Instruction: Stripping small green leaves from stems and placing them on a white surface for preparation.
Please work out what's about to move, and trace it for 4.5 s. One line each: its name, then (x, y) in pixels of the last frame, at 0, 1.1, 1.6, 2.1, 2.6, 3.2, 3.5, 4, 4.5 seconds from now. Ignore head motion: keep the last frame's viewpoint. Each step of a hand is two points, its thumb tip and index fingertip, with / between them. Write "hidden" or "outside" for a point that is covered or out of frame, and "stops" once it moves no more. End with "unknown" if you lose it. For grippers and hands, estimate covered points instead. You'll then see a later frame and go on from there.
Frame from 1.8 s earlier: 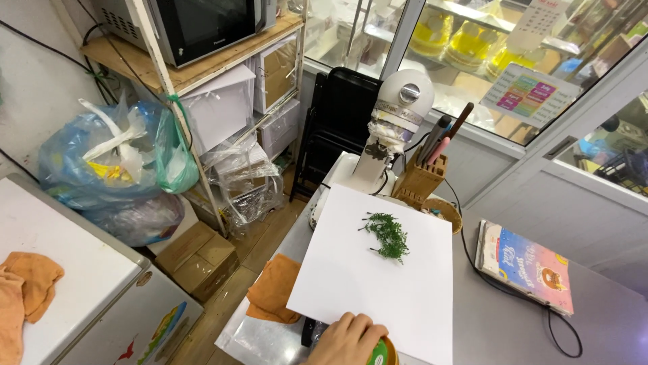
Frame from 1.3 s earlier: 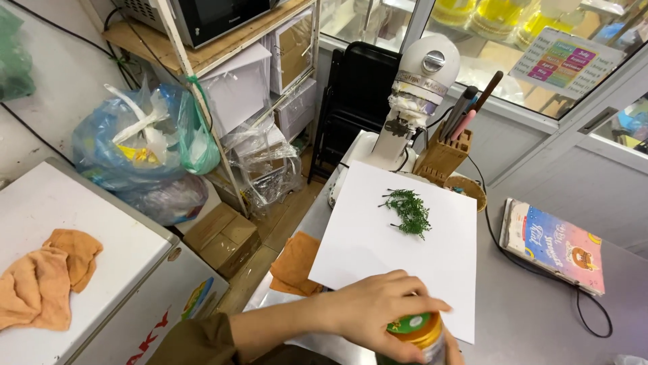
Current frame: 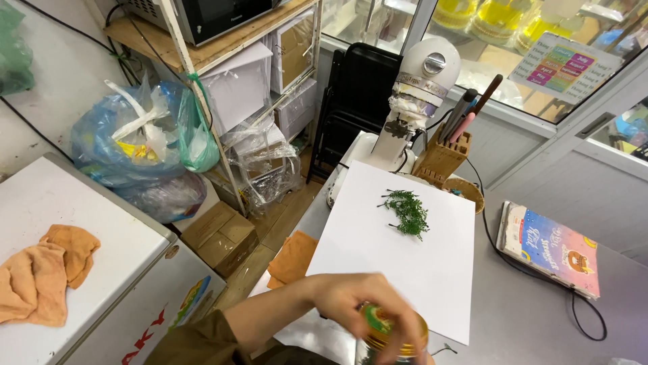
green leafy sprig: (409, 221) (409, 221) (401, 235) (411, 244) (393, 263) (370, 239) (374, 238) (399, 243) (411, 261)
green leafy sprig: (409, 212) (409, 212) (404, 230) (423, 231) (392, 237) (391, 223) stops
small clump of green sprigs: (401, 203) (401, 203) (398, 224) (422, 227) (392, 230) (387, 213) stops
left hand: (388, 355)/(422, 342) (425, 326)/(436, 292) (389, 247)/(393, 234) (381, 264)/(409, 230) (374, 297)/(404, 247) (360, 253)/(376, 218) (362, 246)/(378, 222) (386, 239)/(399, 232) (396, 262)/(400, 250)

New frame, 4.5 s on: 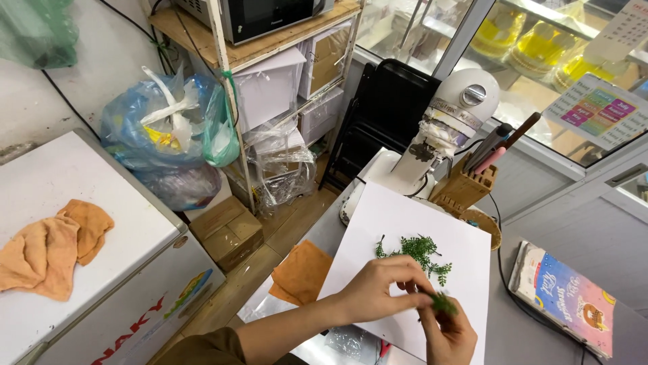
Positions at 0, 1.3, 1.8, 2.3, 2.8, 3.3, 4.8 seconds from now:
green leafy sprig: (441, 305) (419, 358) (435, 327) (430, 333) (424, 326) (418, 318) (408, 312)
left hand: (426, 306)/(432, 293) (402, 352)/outside (397, 290)/(388, 286) (423, 339)/(408, 336) (402, 314)/(386, 325) (414, 332)/(409, 296) (410, 317)/(408, 304)
right hand: (425, 306)/(429, 296) (460, 354)/outside (456, 329)/(433, 352) (449, 342)/outside unknown

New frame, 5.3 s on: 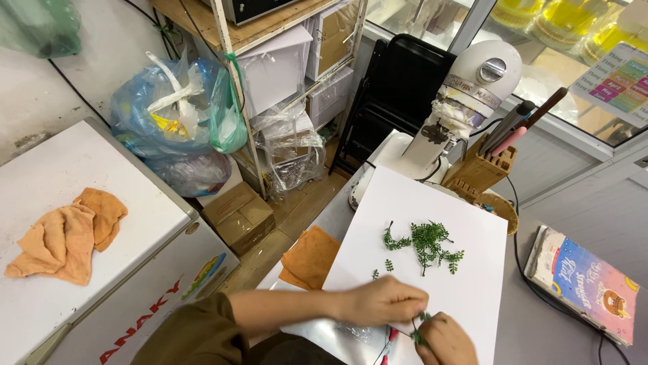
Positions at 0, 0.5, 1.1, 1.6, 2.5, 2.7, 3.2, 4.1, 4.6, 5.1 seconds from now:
green leafy sprig: (420, 328) (443, 327) (426, 311) (453, 349) (428, 326) (423, 308) (448, 317) (426, 333) (418, 356) (455, 325)
left hand: (421, 311)/(404, 319) (366, 231)/(360, 255) (428, 312)/(421, 300) (411, 345)/(392, 358) (427, 332)/(411, 318) (428, 285)/(416, 293) (397, 267)/(394, 262) (424, 324)/(420, 318) (419, 340)/(412, 345) (404, 277)/(406, 268)
right hand: (408, 344)/(418, 336) (453, 352)/(433, 359) (428, 321)/(414, 317) (452, 353)/outside (422, 332)/(427, 331) (423, 325)/(427, 331) (465, 321)/(441, 327) (418, 335)/(420, 332) (431, 342)/(419, 347) (473, 330)/(456, 345)

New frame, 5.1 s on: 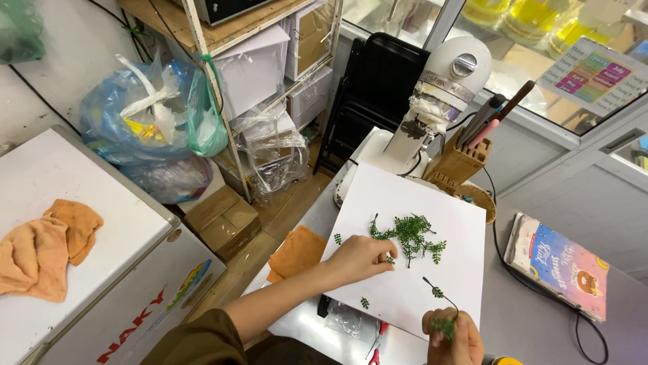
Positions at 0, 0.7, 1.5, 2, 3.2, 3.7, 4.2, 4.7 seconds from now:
green leafy sprig: (444, 314) (417, 318) (399, 288) (395, 285) (407, 309) (448, 318) (407, 306) (362, 268)
left hand: (394, 271)/(395, 261) (416, 327)/(402, 336) (389, 280)/(393, 272) (386, 298)/(381, 290) (406, 343)/(399, 340) (407, 295)/(409, 290) (409, 303)/(419, 329) (352, 259)/(367, 282)
right hand: (462, 318)/(446, 334) (434, 323)/(432, 345) (401, 296)/(402, 284) (406, 309)/(405, 309) (416, 339)/(413, 347) (457, 341)/(444, 356) (430, 316)/(413, 306) (413, 339)/(409, 327)

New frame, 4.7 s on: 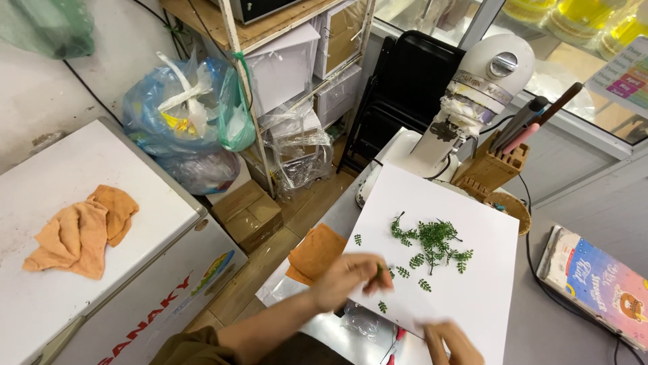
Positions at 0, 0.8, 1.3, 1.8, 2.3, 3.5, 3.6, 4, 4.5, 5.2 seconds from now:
green leafy sprig: (446, 253) (446, 253) (446, 253) (449, 256) (461, 261) (435, 302) (435, 306) (435, 345) (454, 320) (443, 313)
left hand: (372, 263)/(386, 287) (374, 226)/(382, 244) (416, 292)/(426, 293) (458, 270)/(472, 259) (471, 268)/(468, 241) (433, 330)/(427, 291) (434, 334)/(424, 297) (423, 345)/(398, 350) (425, 277)/(417, 275) (439, 322)/(447, 306)
right hand: (431, 350)/(427, 337) (377, 315)/(368, 302) (416, 321)/(418, 304) unknown

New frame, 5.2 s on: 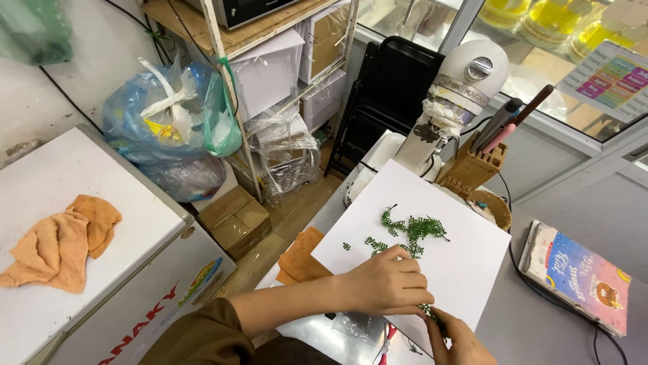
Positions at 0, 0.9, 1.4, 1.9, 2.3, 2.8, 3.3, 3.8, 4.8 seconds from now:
green leafy sprig: (427, 310) (399, 274) (405, 268) (418, 289) (425, 299) (432, 309) (429, 320) (456, 332) (428, 308)
left hand: (422, 320)/(430, 303) (400, 278)/(395, 285) (401, 257)/(403, 256) (415, 290)/(412, 286) (384, 272)/(378, 286) (420, 282)/(413, 274) (421, 315)/(407, 304) (408, 273)/(413, 274) (417, 318)/(407, 314)
right hand: (425, 318)/(433, 309) (454, 346)/(454, 358) (415, 297)/(430, 283) (424, 300)/(424, 295) (457, 351)/(447, 362) (432, 317)/(428, 309) (425, 324)/(423, 323) (475, 333)/(449, 350) (433, 313)/(413, 302)

